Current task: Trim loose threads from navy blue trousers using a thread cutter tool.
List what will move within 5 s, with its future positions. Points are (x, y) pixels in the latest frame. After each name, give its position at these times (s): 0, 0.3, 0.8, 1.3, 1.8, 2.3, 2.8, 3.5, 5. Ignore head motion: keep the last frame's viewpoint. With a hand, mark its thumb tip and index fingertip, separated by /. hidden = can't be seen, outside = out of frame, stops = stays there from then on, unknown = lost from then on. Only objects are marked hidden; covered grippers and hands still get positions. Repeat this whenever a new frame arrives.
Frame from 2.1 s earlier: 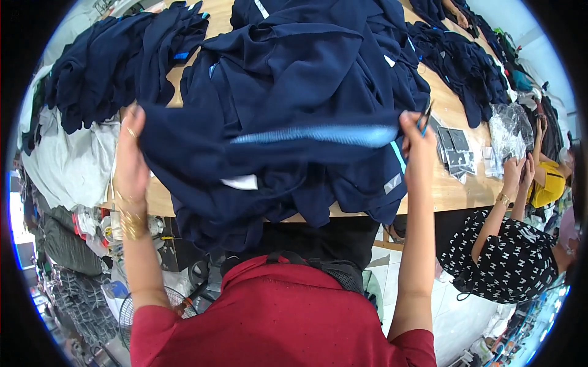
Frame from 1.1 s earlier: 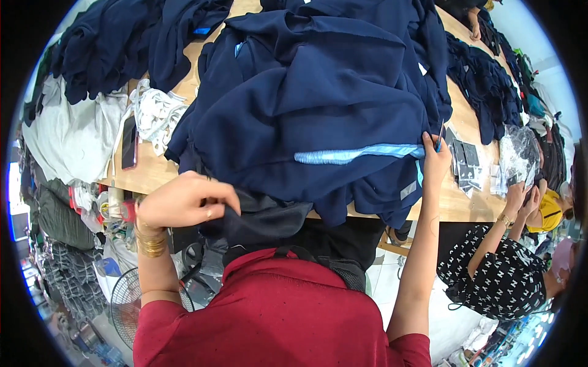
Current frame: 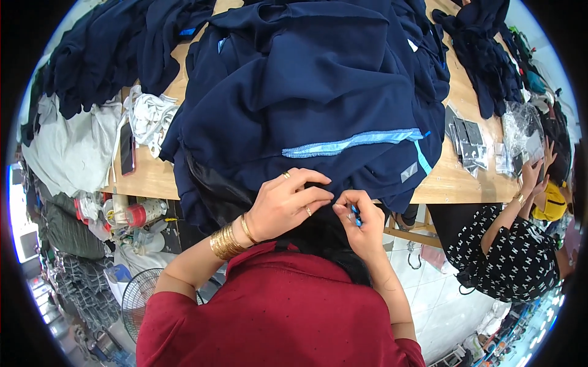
navy blue trousers: (301, 115) (297, 119) (300, 121) (304, 120) (309, 113) (292, 101) (306, 131) (294, 137) (284, 131)
blue-handled thread cutter: (355, 215) (355, 212) (344, 207) (338, 204) (462, 136) (405, 57) (452, 178) (440, 192) (344, 137)
left hand: (321, 202)/(327, 193) (316, 196)/(317, 192) (310, 185)/(309, 191) (312, 191)/(307, 196) (182, 150)/(172, 134) (207, 150)/(192, 142) (215, 216)/(215, 189) (207, 195)/(205, 195) (301, 123)/(298, 123)
right hand: (336, 208)/(342, 199) (337, 211)/(350, 199) (332, 208)/(348, 206) (330, 205)/(345, 202) (451, 124)/(445, 125) (386, 59)/(395, 61) (435, 172)/(440, 170) (428, 187)/(427, 183) (331, 139)/(347, 133)

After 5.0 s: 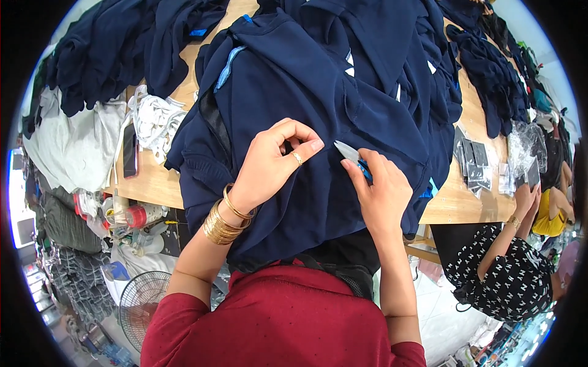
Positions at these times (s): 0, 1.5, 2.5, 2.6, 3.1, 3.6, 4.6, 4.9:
navy blue trousers: (299, 151) (306, 157) (314, 154) (312, 154) (306, 154) stops
blue-handled thread cutter: (358, 161) (369, 131) (386, 132) (386, 131) (385, 130) (383, 131) (372, 141) (368, 141)
left hand: (317, 146)/(314, 144) (328, 135)/(337, 126) (341, 128)/(340, 123) (327, 124)/(324, 124) (342, 131)/(342, 121) (335, 124)/(330, 121) stops
right hand: (345, 163)/(362, 157) (356, 128)/(366, 118) (371, 130)/(369, 136) (371, 130)/(367, 133) (366, 130)/(363, 132) (369, 133)/(382, 130) (365, 144)/(384, 143) (363, 143)/(381, 141)

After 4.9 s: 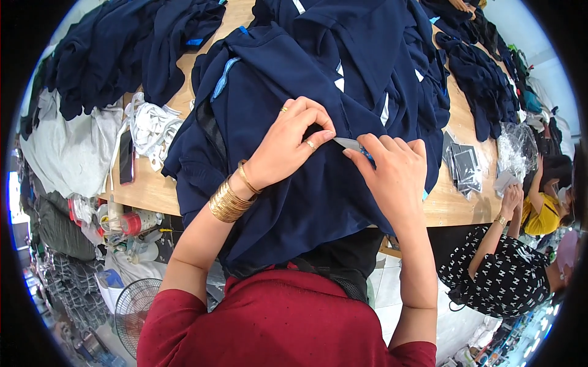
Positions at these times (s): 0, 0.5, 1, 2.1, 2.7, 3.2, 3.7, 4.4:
navy blue trousers: (296, 165) (277, 155) (283, 147) (294, 181) (292, 180) (292, 190) (293, 195) (294, 196)
blue-handled thread cutter: (358, 149) (362, 74) (486, 115) (437, 215) (348, 193) (331, 169) (348, 160) (356, 183)
left hand: (329, 134)/(326, 130) (215, 163)/(214, 168) (219, 174)/(212, 164) (282, 158)/(278, 146) (294, 163)/(290, 153) (294, 167)/(292, 158) (300, 170)/(296, 158) (304, 177)/(304, 166)
right hand: (353, 151)/(370, 149) (347, 74)/(351, 83) (464, 89)/(465, 87) (432, 203)/(432, 198) (334, 182)/(333, 165) (313, 167)/(319, 158) (324, 168)/(323, 167) (325, 182)/(332, 174)

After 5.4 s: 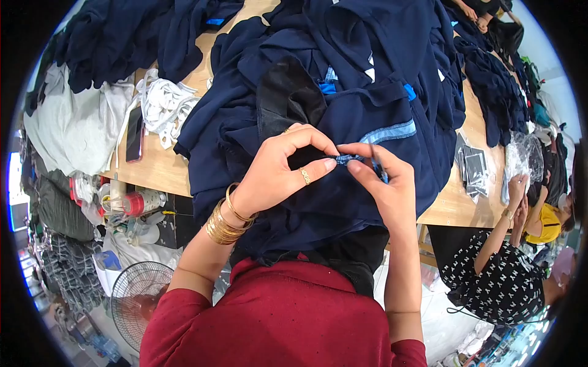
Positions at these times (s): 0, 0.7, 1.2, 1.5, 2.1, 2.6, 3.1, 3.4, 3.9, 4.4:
blue-handled thread cutter: (378, 167) (369, 166) (370, 168) (380, 162) (385, 164) (390, 164) (388, 166) (379, 170) (391, 161) (370, 193)
left hand: (330, 166)/(329, 154) (326, 171)/(329, 162) (327, 168)/(329, 163) (331, 169)/(331, 163) (337, 169)/(332, 164) (338, 168)/(336, 163) stops
right hand: (349, 166)/(350, 150) (343, 170)/(348, 162) (346, 172)/(352, 167) (348, 168)/(349, 165) (352, 169)/(350, 166) (354, 168)/(352, 165) (351, 171)/(353, 166) (351, 167)/(358, 165) (356, 170)/(355, 166) (381, 192)/(360, 197)

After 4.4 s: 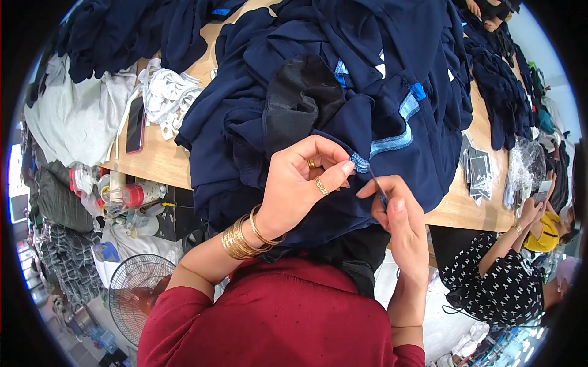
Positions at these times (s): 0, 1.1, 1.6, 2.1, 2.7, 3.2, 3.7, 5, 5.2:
blue-handled thread cutter: (379, 191) (369, 186) (369, 185) (369, 183) (369, 185) hidden hidden hidden (368, 184)
right hand: (392, 191)/(369, 195) (381, 183)/(364, 202) stops

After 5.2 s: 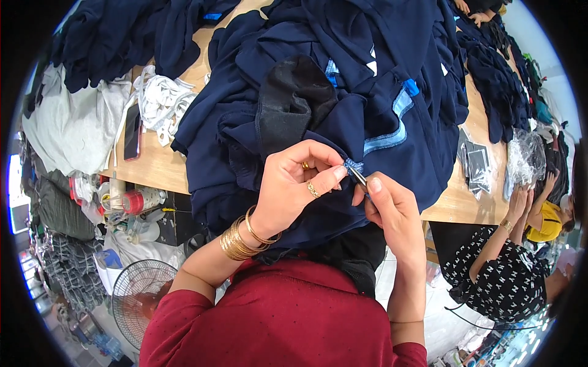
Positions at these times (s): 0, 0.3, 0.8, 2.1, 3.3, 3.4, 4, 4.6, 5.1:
blue-handled thread cutter: (362, 183) (372, 186) (392, 159) (380, 165) (381, 154) (380, 154) (381, 160) (399, 177) (386, 163)
left hand: (339, 172)/(339, 162) (338, 171)/(338, 161) (326, 162)/(326, 163) (330, 169)/(331, 159) (329, 170)/(335, 171) (329, 170)/(336, 172) (323, 171)/(326, 178) (337, 170)/(336, 162) (335, 169)/(338, 169)
right hand: (370, 178)/(360, 203) (376, 178)/(363, 196) (356, 164)/(360, 160) (347, 171)/(357, 156) (350, 173)/(353, 167) (350, 174)/(353, 167) (349, 176)/(355, 171) (357, 173)/(363, 169) (352, 166)/(353, 169)

